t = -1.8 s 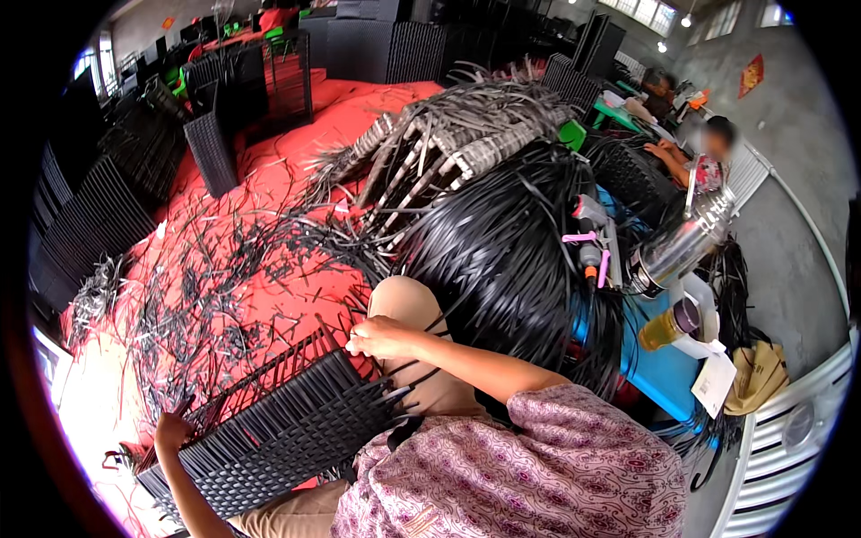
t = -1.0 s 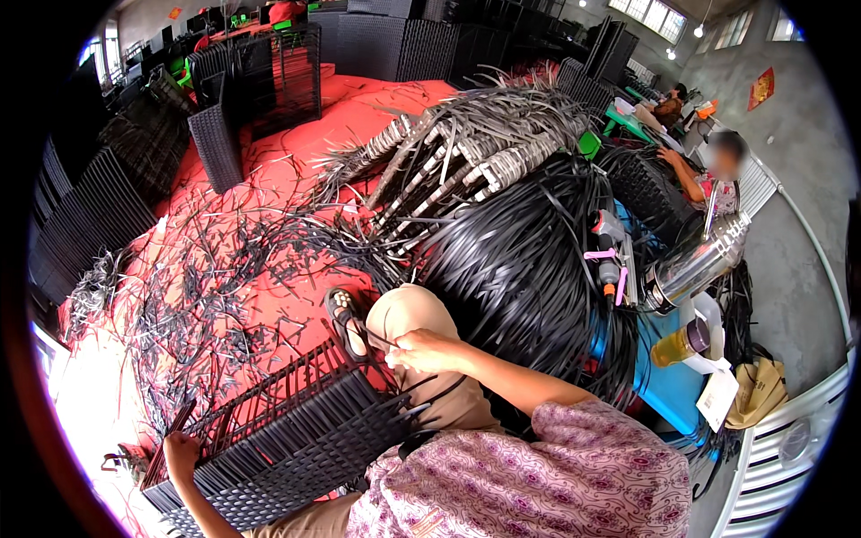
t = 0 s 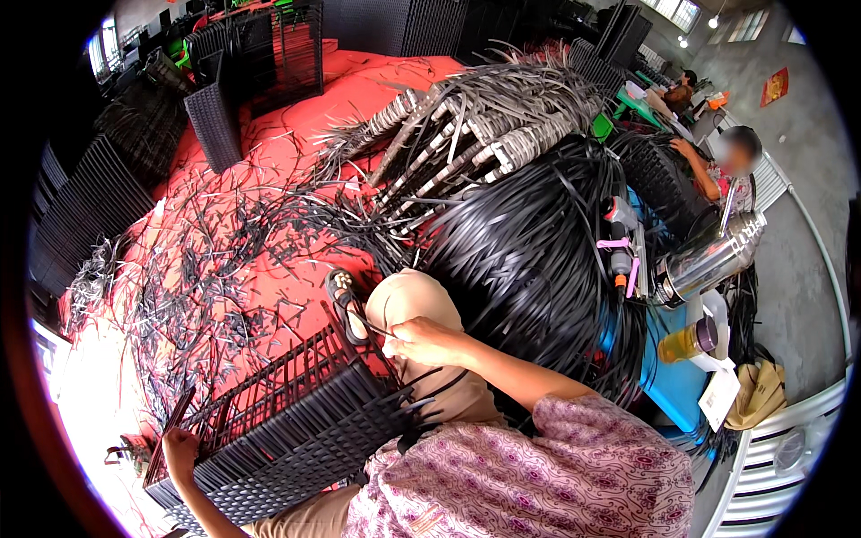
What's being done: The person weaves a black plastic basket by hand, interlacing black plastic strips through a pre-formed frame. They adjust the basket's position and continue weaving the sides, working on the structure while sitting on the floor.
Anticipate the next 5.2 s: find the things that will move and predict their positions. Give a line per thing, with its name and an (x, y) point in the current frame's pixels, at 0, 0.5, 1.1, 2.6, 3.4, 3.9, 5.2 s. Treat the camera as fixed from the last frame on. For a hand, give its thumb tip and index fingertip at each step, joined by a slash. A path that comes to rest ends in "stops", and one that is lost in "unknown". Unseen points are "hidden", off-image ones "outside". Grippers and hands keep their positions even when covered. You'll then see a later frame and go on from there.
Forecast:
black woven plastic basket: (276, 433) (280, 432) (277, 453) (278, 450) (274, 454) (273, 454) (264, 453)
black plastic weaving strip: (381, 334) (383, 334) (381, 351) (381, 351) (376, 352) (374, 352) (366, 353)
left hand: (194, 438)/(192, 441) (194, 438)/(193, 441) (195, 437)/(194, 446) (198, 457)/(192, 456) (185, 466)/(185, 468) (186, 462)/(183, 469) (164, 480)/(161, 480)

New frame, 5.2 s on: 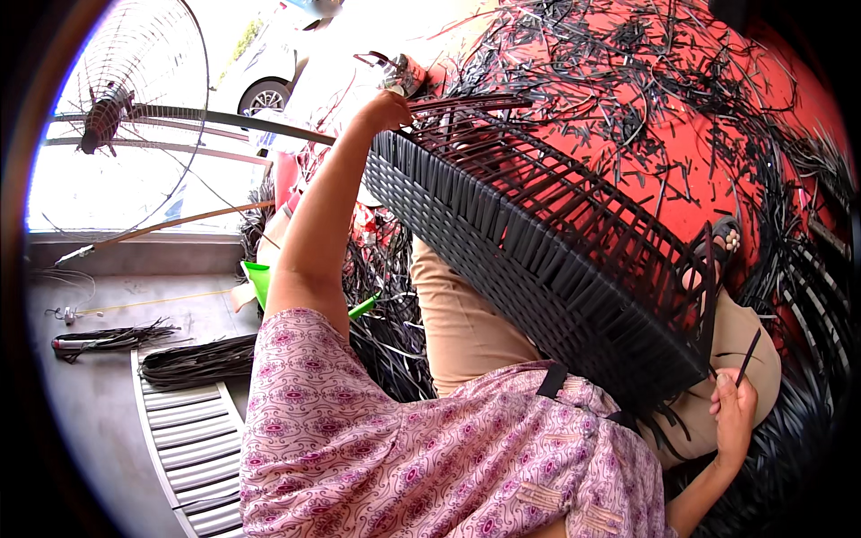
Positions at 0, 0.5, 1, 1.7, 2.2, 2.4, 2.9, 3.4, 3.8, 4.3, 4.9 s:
black woven plastic basket: (545, 253) (547, 247) (536, 241) (543, 239) (532, 236) (528, 233) (524, 230) (518, 227) (529, 244) (565, 270) (608, 333)
black plastic weaving strip: (713, 373) (716, 371) (717, 371) (717, 372) (713, 372) (712, 371) (716, 377) (694, 382) (697, 376) (697, 389) (694, 394)
left hand: (407, 123)/(405, 121) (406, 123)/(402, 114) (394, 114)/(390, 115) (400, 116)/(389, 105) (382, 109)/(372, 111) (369, 104)/(364, 110) (352, 114)/(352, 114) (346, 121)/(347, 127) (337, 124)/(334, 120) (569, 251)/(570, 229) (661, 339)/(666, 311)
right hand: (725, 374)/(717, 380) (727, 373)/(719, 379) (733, 378)/(724, 385) (728, 380)/(721, 386) (723, 377)/(717, 380) (724, 375)/(721, 374) (719, 382)/(721, 370) (704, 410)/(717, 378) (711, 386)/(717, 358) (706, 409)/(717, 377) (735, 424)/(727, 411)

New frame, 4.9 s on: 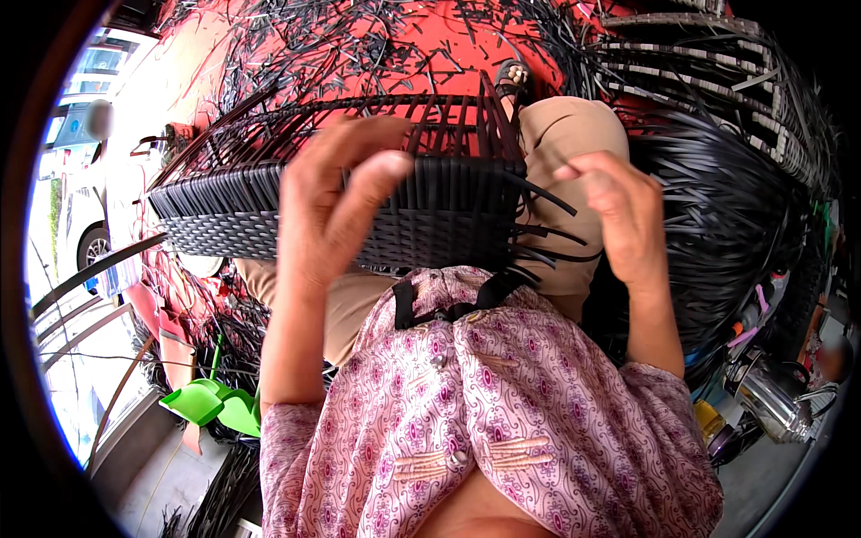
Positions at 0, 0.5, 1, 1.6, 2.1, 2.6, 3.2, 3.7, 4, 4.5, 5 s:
black plastic weaving strip: hidden (541, 150) (528, 153) (531, 154) (525, 152) (527, 154) (529, 154) (523, 157) (527, 156) (510, 154) (515, 151)
left hand: (404, 159)/(399, 136) (497, 129)/(506, 125) (497, 135)/(504, 128) (477, 144)/(479, 138) (475, 134)/(477, 131) (443, 137)/(449, 136) (447, 136)/(450, 137) (417, 134)/(435, 128) (397, 140)/(399, 140) (388, 136)/(398, 136) (357, 146)/(362, 146)
right hand: (592, 174)/(578, 176) (572, 155)/(566, 150) (547, 157)/(541, 159) (558, 160)/(552, 161) (548, 156)/(543, 158) (557, 157)/(559, 169) (553, 153)/(556, 164) (538, 157)/(540, 168) (544, 153)/(550, 168) (522, 151)/(528, 162) (528, 148)/(540, 164)

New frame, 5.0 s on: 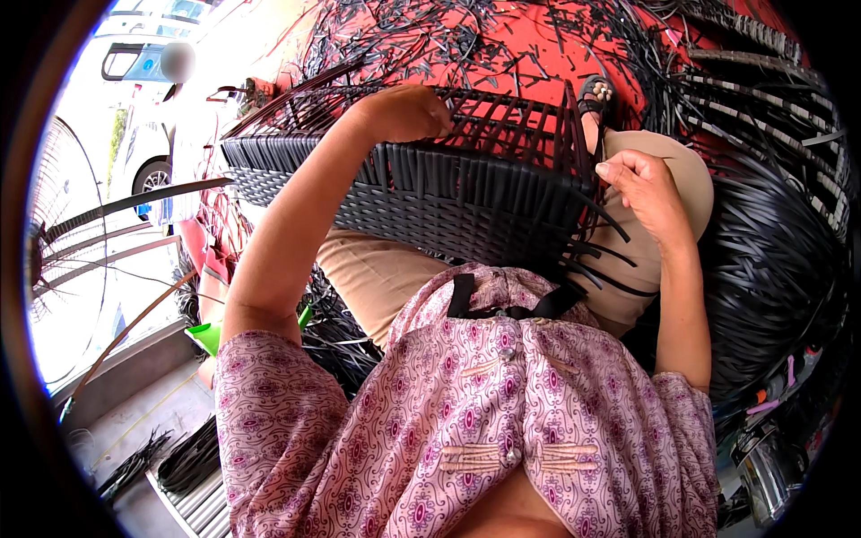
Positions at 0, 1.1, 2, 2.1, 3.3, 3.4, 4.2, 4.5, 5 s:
black plastic weaving strip: (589, 167) (622, 187) (620, 175) (620, 176) (619, 170) (619, 170) (611, 167) stops
left hand: (439, 131)/(444, 132) (410, 118)/(429, 114) (407, 125)/(408, 127) (407, 125)/(408, 127) (412, 110)/(410, 115) (413, 109)/(410, 115) (405, 80)/(396, 105) (403, 79)/(393, 105) (385, 117)/(386, 113)
right hand: (602, 166)/(610, 184) (662, 194)/(665, 210) (657, 179)/(656, 190) (657, 179)/(656, 190) (656, 173)/(654, 184) (656, 173)/(654, 184) (640, 173)/(639, 183) (636, 171)/(634, 180) (631, 171)/(629, 179)

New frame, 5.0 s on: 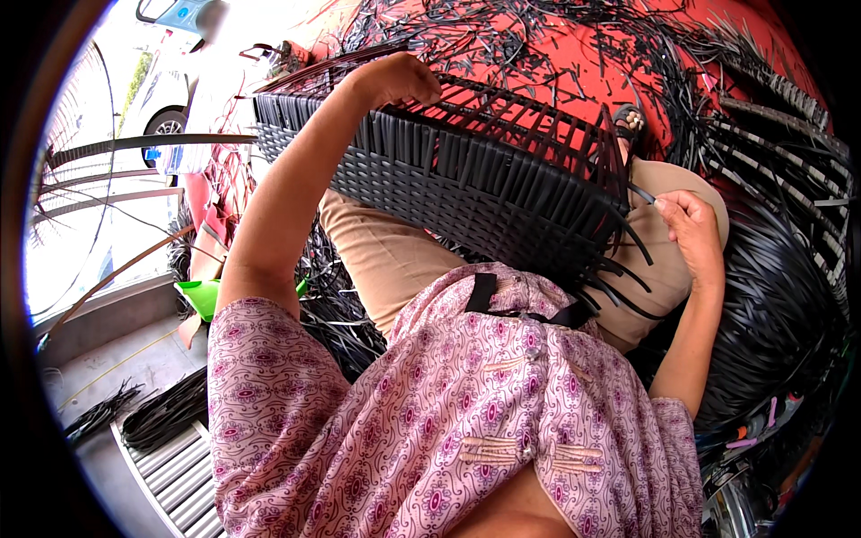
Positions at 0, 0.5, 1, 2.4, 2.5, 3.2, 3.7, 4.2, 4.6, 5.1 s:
black plastic weaving strip: (640, 192) (641, 195) (639, 198) (637, 201) (634, 201) (630, 204) stops
left hand: (434, 102)/(435, 99) (421, 106)/(416, 105) (427, 111)/(402, 110) (396, 101)/(376, 99) (393, 101)/(378, 97) (386, 95)/(369, 100) (365, 100)/(359, 94) (359, 91)/(344, 96) (344, 99)/(335, 92) (342, 86)/(328, 93)
right hand: (661, 201)/(657, 208) (659, 204)/(655, 207) (657, 206)/(654, 209) (652, 203)/(650, 211) (649, 204)/(647, 211) (642, 202)/(640, 209) (649, 206)/(648, 214) (640, 202)/(639, 210) stops

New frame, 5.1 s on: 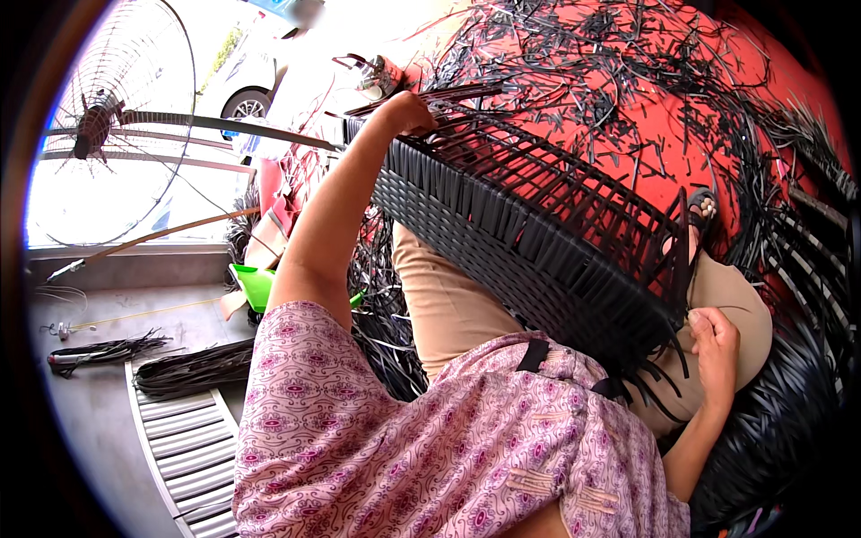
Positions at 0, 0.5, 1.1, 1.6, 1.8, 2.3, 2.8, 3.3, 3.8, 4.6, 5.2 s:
left hand: (435, 127)/(420, 130) (417, 133)/(410, 122) (394, 117)/(395, 116) (396, 122)/(392, 118) (397, 115)/(395, 112) (377, 104)/(375, 103) (383, 119)/(375, 107) (366, 113)/(362, 111) (364, 109)/(362, 106) stops

